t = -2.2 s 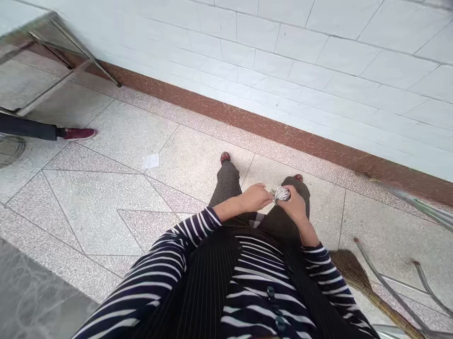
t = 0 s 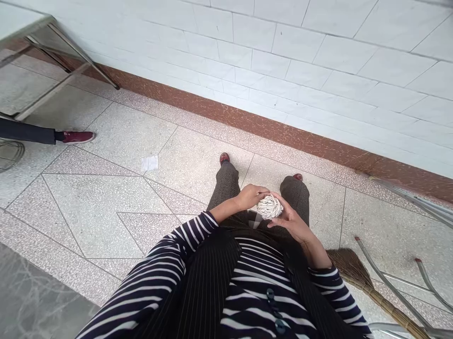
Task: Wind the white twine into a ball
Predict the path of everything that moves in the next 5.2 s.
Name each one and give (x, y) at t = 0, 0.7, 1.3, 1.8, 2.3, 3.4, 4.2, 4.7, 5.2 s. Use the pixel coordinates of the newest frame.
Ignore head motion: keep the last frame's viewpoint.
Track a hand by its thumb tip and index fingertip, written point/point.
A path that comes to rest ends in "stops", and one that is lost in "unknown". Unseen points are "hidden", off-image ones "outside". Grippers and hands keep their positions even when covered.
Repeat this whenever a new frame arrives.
ball of white twine: (270, 207) (291, 205) (338, 204) (289, 198) (303, 182) (303, 188) (293, 203) (273, 205) (273, 214)
left hand: (269, 194)/(270, 198) (262, 181)/(266, 182) (248, 177)/(252, 178) (282, 195)/(289, 187) (270, 210)/(266, 213) (270, 212)/(264, 216) (267, 200)/(264, 203) (265, 203)/(264, 205) (270, 195)/(270, 197)
right hand: (272, 219)/(272, 192) (289, 218)/(291, 192) (341, 216)/(340, 188) (289, 211)/(293, 184) (294, 188)/(306, 176) (300, 194)/(305, 184) (294, 215)/(292, 194) (273, 212)/(273, 198) (279, 225)/(272, 203)

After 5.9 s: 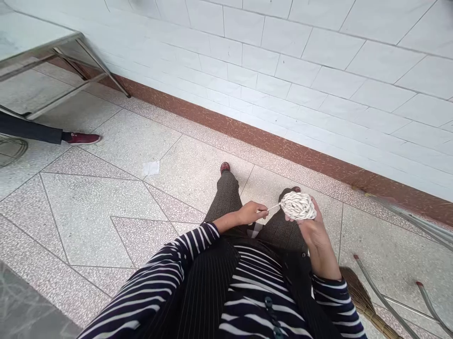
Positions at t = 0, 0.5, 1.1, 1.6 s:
ball of white twine: (298, 206) (374, 200) (333, 203) (315, 191)
left hand: (267, 213)/(266, 219) (254, 201)/(261, 202) (277, 199)/(285, 183) (274, 205)/(271, 215)
right hand: (295, 217)/(301, 198) (361, 211)/(384, 188) (321, 217)/(341, 191) (308, 199)/(323, 186)

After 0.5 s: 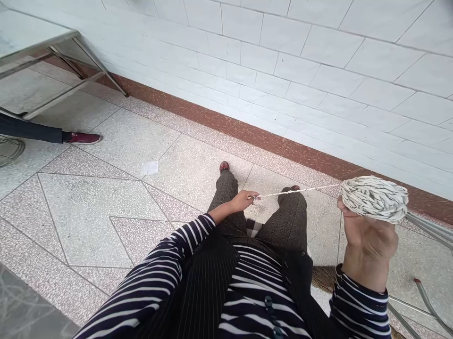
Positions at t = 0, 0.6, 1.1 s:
ball of white twine: (374, 199) (333, 202) (314, 190)
left hand: (254, 200)/(260, 201) (277, 198)/(285, 182) (274, 204)/(270, 214)
right hand: (360, 210)/(383, 186) (320, 216)/(341, 190) (308, 198)/(323, 185)

